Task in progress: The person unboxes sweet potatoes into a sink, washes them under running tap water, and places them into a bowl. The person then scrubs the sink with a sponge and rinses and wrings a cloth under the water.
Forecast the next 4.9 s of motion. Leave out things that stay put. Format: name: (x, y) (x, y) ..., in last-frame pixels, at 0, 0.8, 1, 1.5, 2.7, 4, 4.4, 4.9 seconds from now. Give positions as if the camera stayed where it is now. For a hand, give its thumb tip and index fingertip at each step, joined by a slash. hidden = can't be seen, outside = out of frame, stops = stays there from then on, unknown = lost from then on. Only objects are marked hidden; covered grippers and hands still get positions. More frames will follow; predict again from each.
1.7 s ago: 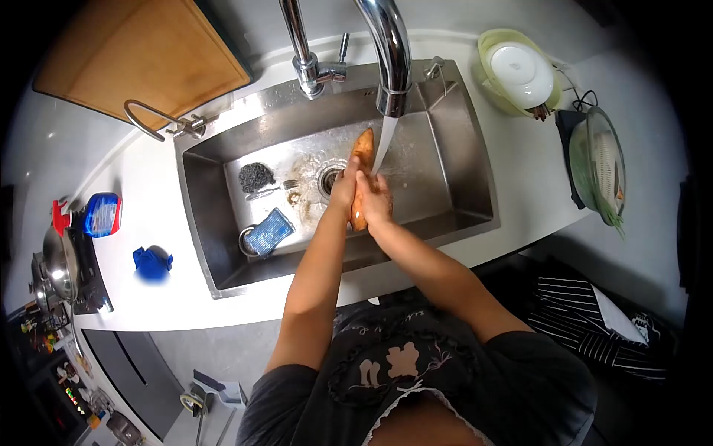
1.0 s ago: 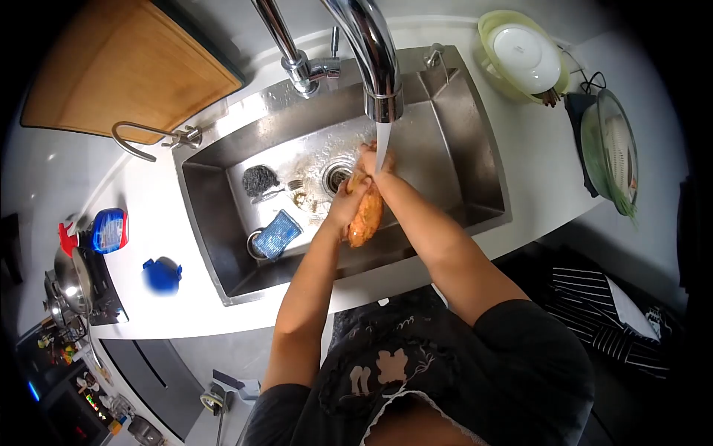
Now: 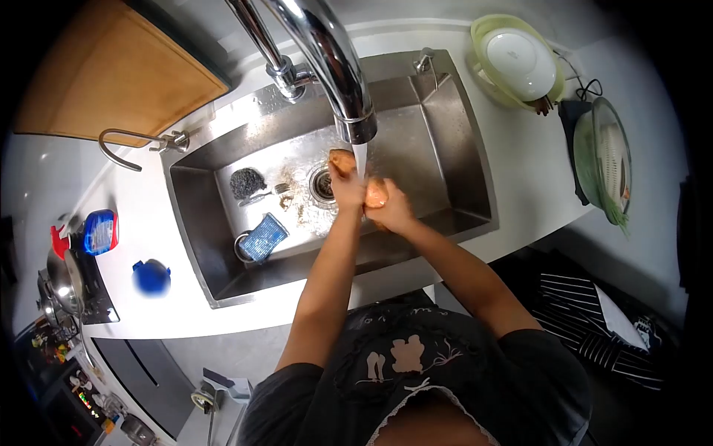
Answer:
orange sweet potato: (361, 182) (374, 189) (361, 187) (359, 212) (352, 185) (364, 189) (373, 199) (344, 178)
left hand: (354, 166)/(340, 162) (361, 159)/(362, 160) (367, 174)/(355, 171) (346, 189)/(346, 180) (383, 177)/(382, 181) (355, 164)/(353, 165) (333, 153)/(347, 153) (348, 184)/(347, 177)
right hand: (367, 211)/(382, 182) (387, 223)/(390, 189) (377, 219)/(372, 191) (327, 165)/(334, 166) (399, 181)/(385, 182) (366, 222)/(374, 184) (376, 214)/(384, 192) (355, 189)/(369, 173)

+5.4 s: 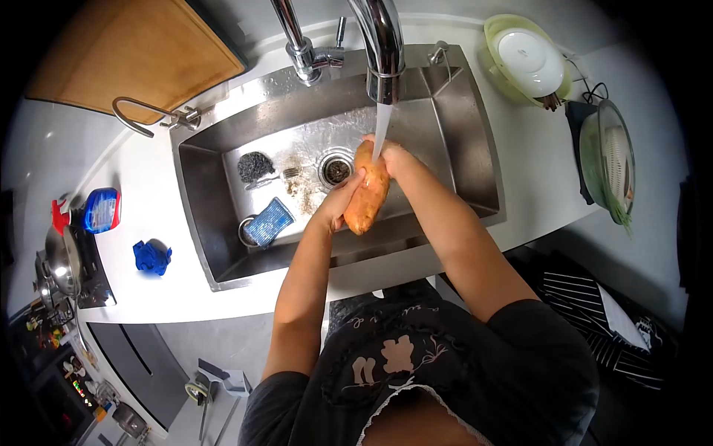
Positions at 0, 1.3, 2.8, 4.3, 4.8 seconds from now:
orange sweet potato: (369, 187) (381, 170) (353, 169) (430, 173) (515, 189)
left hand: (361, 172)/(370, 177) (391, 157)/(358, 136) (354, 185)/(334, 173) (360, 144)/(370, 153) (358, 159)/(360, 155)
right hand: (363, 133)/(360, 144) (381, 205)/(403, 153) (370, 155)/(369, 157) (450, 198)/(456, 169) (522, 217)/(534, 187)

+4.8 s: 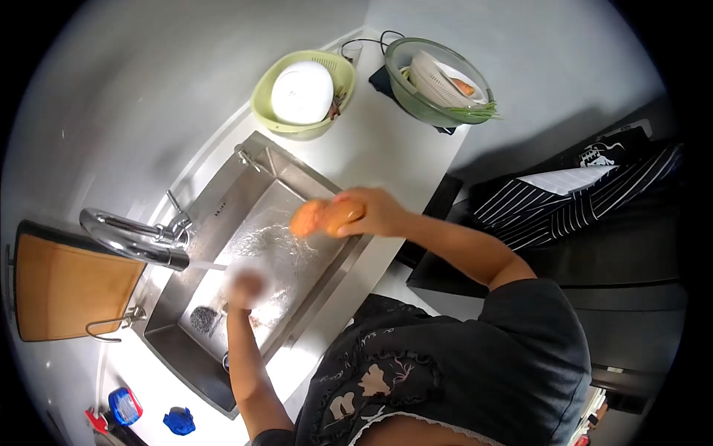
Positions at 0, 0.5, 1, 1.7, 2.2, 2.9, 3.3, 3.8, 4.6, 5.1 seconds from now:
orange sweet potato: (328, 216) (467, 51) (446, 60) (445, 68) stops
chrome swivel faucet: (117, 236) (117, 236) (117, 236) (113, 310) (108, 292) stops
steel wool scrubber: (204, 320) (204, 320) (204, 320) (204, 320) (201, 319) (202, 293) (231, 287) (238, 327) (242, 331) (250, 358)
blue sponge cloth: (235, 349) (235, 349) (235, 349) (235, 349) (235, 349) (235, 349) (234, 344) (221, 359) (200, 325) (200, 325)
metal fork: (218, 318) (218, 318) (218, 318) (218, 318) (219, 333) (236, 322) (231, 334) (225, 336) (217, 340) (201, 345)
round metal sink strainer: (232, 363) (232, 363) (232, 363) (232, 363) (232, 363) (232, 363) (232, 363) (232, 363) (228, 352) (211, 350)
left hand: (246, 273)/(249, 267) (251, 297)/(249, 290) (205, 288)/(181, 267) (136, 329)/(122, 325) (211, 347)/(204, 340) (218, 340)/(217, 335) (232, 353)/(224, 350) (215, 365)/(214, 365) (216, 357)/(218, 357) (204, 357)/(206, 358)
right hand: (344, 232)/(340, 201) (474, 55)/(485, 48) (438, 57)/(445, 50) (337, 135)/(330, 120) (204, 318)/(192, 320) (205, 297)/(196, 301) (228, 294)/(218, 298) (236, 324)/(231, 333) (243, 336)/(232, 341) (252, 356)/(250, 360)

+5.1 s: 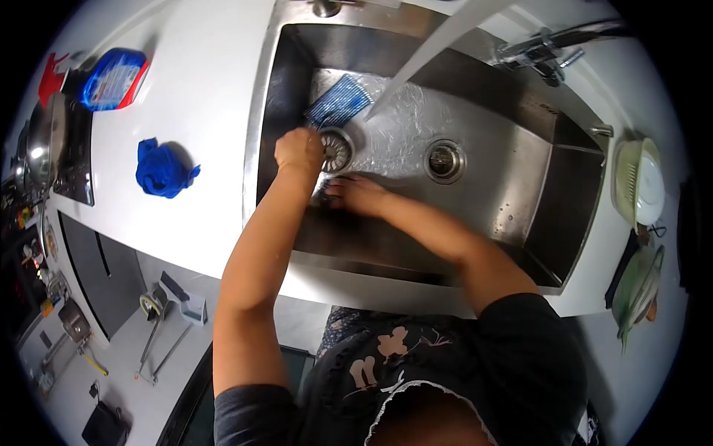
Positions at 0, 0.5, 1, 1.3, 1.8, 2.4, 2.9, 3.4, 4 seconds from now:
steel wool scrubber: (329, 193) (508, 203) (527, 228) (533, 228) (550, 215) (501, 148) (481, 124) (544, 191) (502, 219)
metal fork: (319, 125) (325, 140) (331, 145) stops
round metal sink strainer: (332, 151) (329, 179) stops
left hand: (311, 144)/(308, 146) (318, 162)/(308, 156) (353, 110)/(342, 68) unknown
right hand: (349, 205)/(340, 204) (506, 212)/(497, 200) (519, 233)/(515, 216) (521, 229)/(518, 212) (537, 215)/(541, 198) (496, 168)/(491, 149) (476, 146)/(470, 130) (533, 195)/(535, 189) (500, 211)/(509, 208)

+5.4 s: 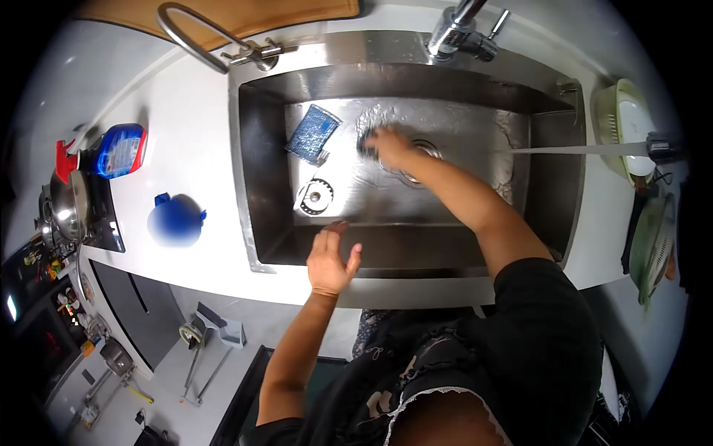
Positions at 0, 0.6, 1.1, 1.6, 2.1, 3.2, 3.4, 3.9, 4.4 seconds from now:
steel wool scrubber: (370, 143) (359, 185) stops
blue sponge cloth: (313, 133) (335, 122) (510, 146) (498, 141) (503, 157) (500, 147) (506, 157) (513, 152) (527, 142)
left hand: (355, 245)/(343, 226) (350, 242)/(344, 226) (363, 183)/(363, 173) (516, 95)/(521, 89) (513, 52)/(514, 46) (520, 78)/(523, 73) (520, 73)/(525, 71) (517, 60)/(521, 57) (512, 55)/(503, 34)
right hand: (388, 152)/(372, 144) (351, 129)/(339, 111) (518, 140)/(505, 139) (500, 130)/(497, 132) (507, 141)/(508, 136) (508, 126)/(501, 132) (521, 135)/(508, 139) (528, 131)/(515, 137) (525, 127)/(524, 127)

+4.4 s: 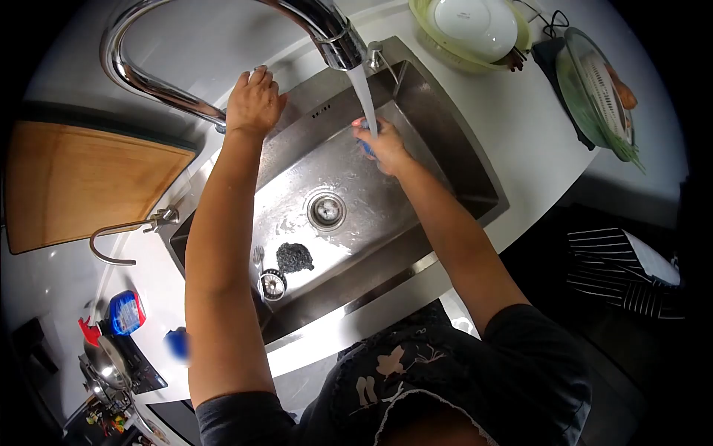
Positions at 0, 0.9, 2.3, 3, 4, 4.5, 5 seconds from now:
blue sponge cloth: (369, 138) (407, 112) (342, 220) (334, 205) (396, 202) (388, 193) (386, 174)
metal fork: (260, 265) hidden (258, 258) (339, 231) (383, 200) hidden hidden
left hand: (284, 96)/(270, 86) (372, 68)/(383, 43) (258, 273)/(253, 271) (345, 239)/(352, 240) (388, 227)/(388, 235) (392, 220)/(393, 227) (396, 218)/(397, 225)
right hand: (353, 130)/(358, 129) (414, 103)/(403, 107) (348, 211)/(343, 214) (355, 213)/(331, 202) (409, 198)/(392, 196) (391, 189)/(383, 192) (388, 171)/(379, 174)

